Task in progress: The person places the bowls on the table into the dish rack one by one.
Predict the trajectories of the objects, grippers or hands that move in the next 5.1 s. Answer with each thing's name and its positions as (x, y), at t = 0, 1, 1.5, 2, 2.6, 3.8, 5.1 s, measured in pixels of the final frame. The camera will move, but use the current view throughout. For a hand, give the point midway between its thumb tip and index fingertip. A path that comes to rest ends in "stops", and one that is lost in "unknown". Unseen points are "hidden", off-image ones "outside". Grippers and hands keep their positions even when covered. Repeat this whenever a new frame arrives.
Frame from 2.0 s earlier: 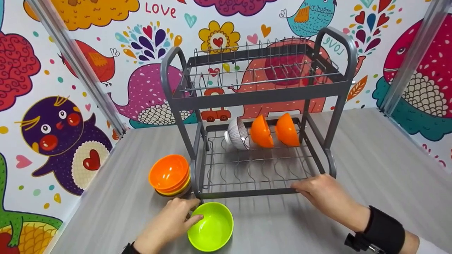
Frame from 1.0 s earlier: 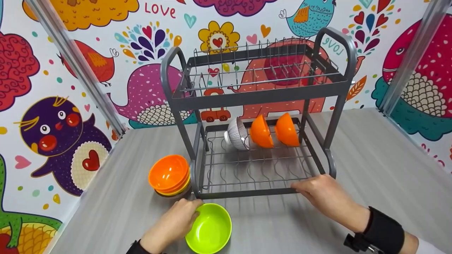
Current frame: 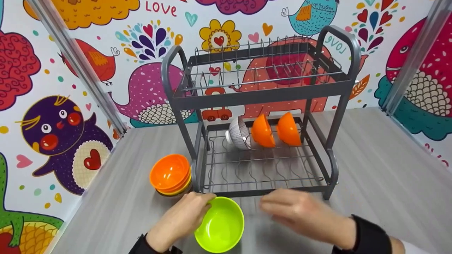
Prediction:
green plastic bowl: (220, 225) (234, 225) (242, 205) (219, 166) (213, 124) (215, 135) (214, 135)
left hand: (213, 209) (230, 206) (229, 193) unknown
right hand: (265, 216) (255, 237) (262, 221) (239, 175) (224, 128) (220, 137) (215, 140)

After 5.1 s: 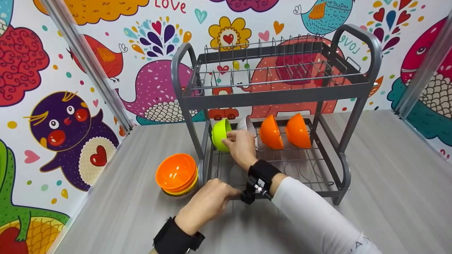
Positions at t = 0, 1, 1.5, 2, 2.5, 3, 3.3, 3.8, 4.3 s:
left hand: (238, 202) (237, 199) (237, 198) (237, 197) (237, 198) (210, 186) (193, 180) (187, 193) (185, 193)
right hand: (222, 140) (226, 141) (257, 155) (305, 192) (314, 198) stops

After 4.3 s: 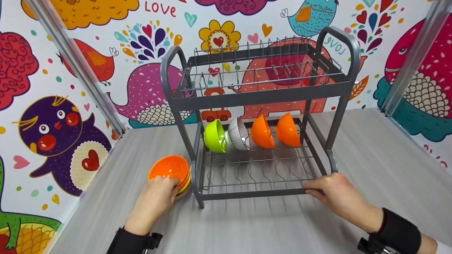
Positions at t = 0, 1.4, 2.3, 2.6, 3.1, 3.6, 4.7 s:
orange plastic bowl: (169, 171) (170, 175) (245, 194) (257, 200) (263, 200) (273, 186) (292, 143)
left hand: (177, 194) (181, 202) (247, 226) (253, 231) (260, 230) (242, 195) (226, 198)
right hand: (305, 194) (304, 194) (293, 194) (285, 214) (281, 221) (291, 208) (304, 153)

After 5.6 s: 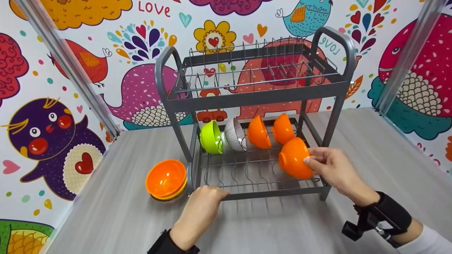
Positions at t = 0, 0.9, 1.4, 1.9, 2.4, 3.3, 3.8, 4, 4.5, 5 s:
left hand: (224, 199) (223, 200) (223, 200) (222, 201) (225, 199) (172, 187) (175, 199) (174, 201) (170, 202) (167, 199)
right hand: (303, 159) (300, 164) (302, 166) (310, 182) (304, 194) stops

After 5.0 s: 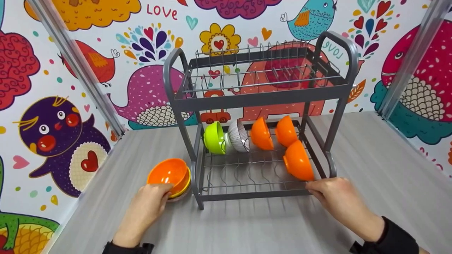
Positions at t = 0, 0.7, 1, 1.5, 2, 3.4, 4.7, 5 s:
orange plastic bowl: (168, 176) (171, 175) (191, 177) (225, 183) (243, 186) (258, 189) (261, 160) (264, 157)
left hand: (171, 197) (174, 199) (193, 205) (223, 208) (239, 211) (250, 208) (223, 199) (223, 198)
right hand: (307, 195) (308, 196) (307, 195) (306, 195) (287, 194) (273, 211) (275, 172) (274, 165)

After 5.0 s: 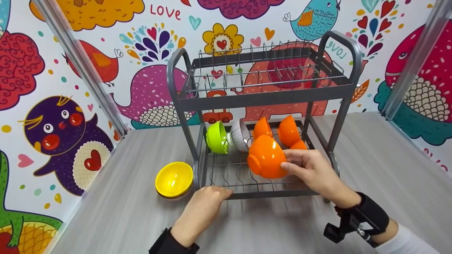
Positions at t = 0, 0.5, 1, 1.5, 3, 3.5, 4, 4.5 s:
left hand: (226, 198) (226, 197) (226, 198) (226, 198) (226, 198) (226, 198) (226, 200) (192, 188)
right hand: (277, 165) (277, 164) (276, 165) (272, 166) (284, 175) (301, 193) (305, 196) (305, 197)

